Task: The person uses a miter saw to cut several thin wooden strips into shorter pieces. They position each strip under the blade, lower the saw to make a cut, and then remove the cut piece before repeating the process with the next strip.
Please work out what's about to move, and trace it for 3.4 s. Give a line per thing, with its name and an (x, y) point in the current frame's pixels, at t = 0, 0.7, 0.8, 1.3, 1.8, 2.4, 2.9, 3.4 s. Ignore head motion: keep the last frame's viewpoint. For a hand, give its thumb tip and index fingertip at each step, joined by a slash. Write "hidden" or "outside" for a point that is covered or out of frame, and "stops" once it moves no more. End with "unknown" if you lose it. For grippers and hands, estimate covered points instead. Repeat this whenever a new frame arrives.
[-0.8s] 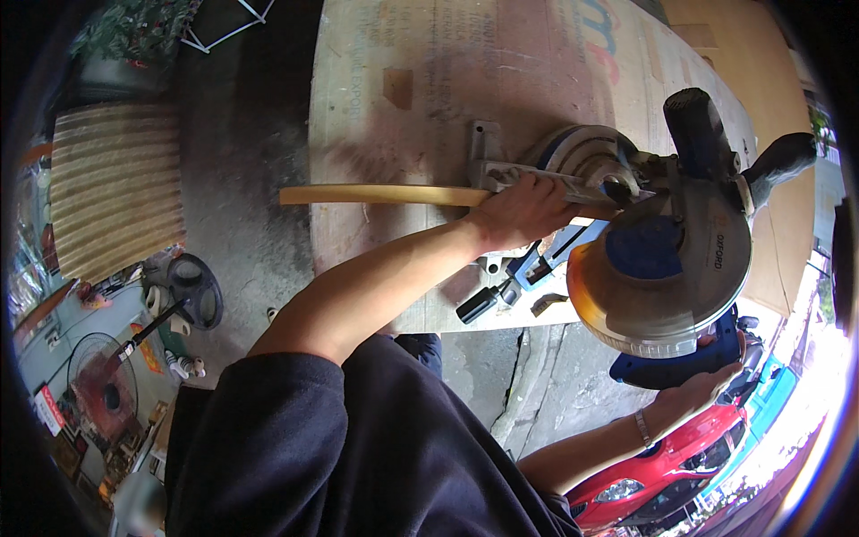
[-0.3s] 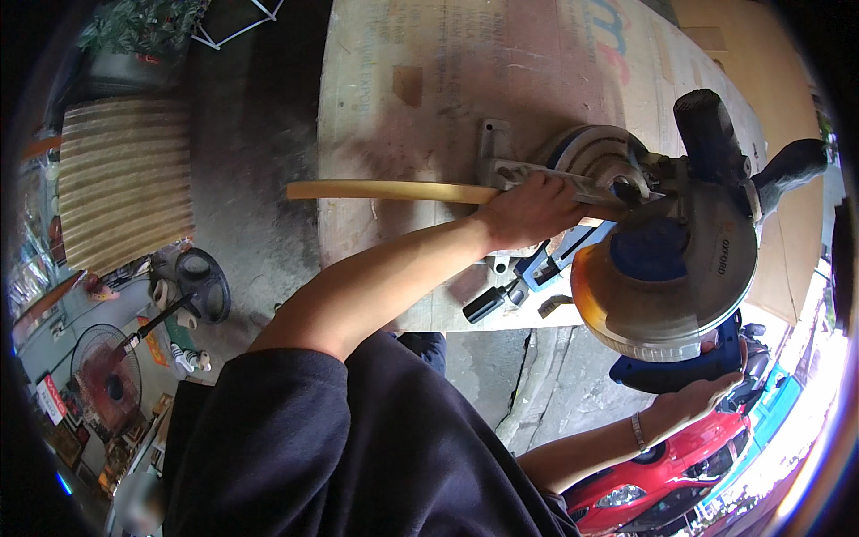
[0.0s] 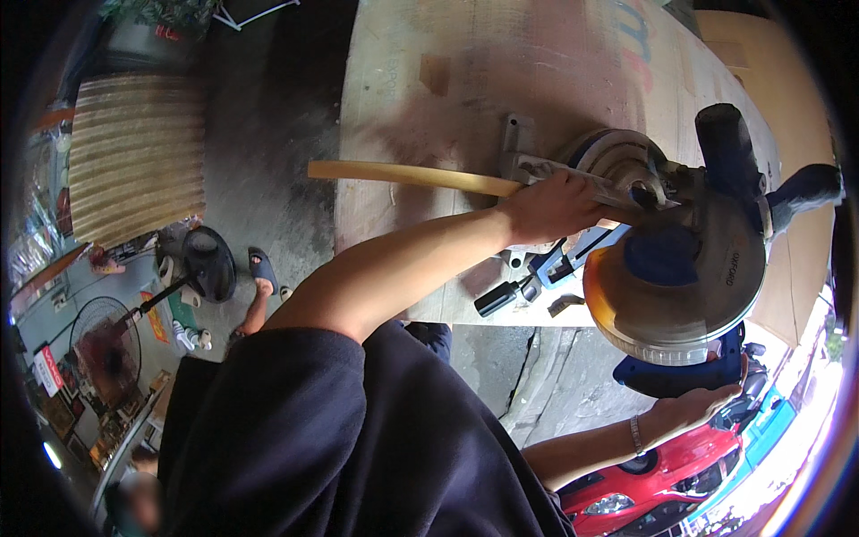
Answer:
long thin wooden strip: (472, 183) (473, 180) (473, 180) (474, 179) (475, 179) (482, 178) (491, 164) (520, 177)
blue and silver miter saw: (670, 255) (667, 253) (667, 254) (662, 252) (654, 252) (660, 263) (672, 178) (700, 227)
left hand: (579, 217)/(604, 208) (581, 218)/(602, 205) (583, 218)/(608, 206) (582, 215)/(606, 206) (579, 220)/(601, 206) (575, 213)/(597, 208) (549, 202)/(575, 192) (527, 193)/(556, 178)
right hand: (744, 392)/(738, 361) (730, 399)/(730, 361) (728, 399)/(728, 364) (719, 401)/(721, 360) (703, 398)/(709, 363) (714, 376)/(713, 347) (796, 268)/(792, 261) (544, 231)/(576, 202)

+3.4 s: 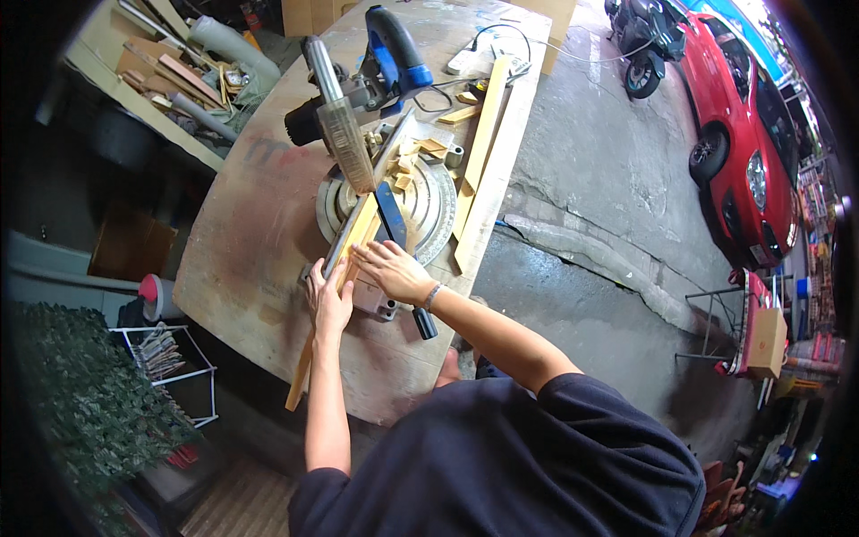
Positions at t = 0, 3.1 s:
long thin wooden strip: (331, 290) (585, 209)
left hand: (347, 284)/(339, 263) (590, 240)/(574, 240)

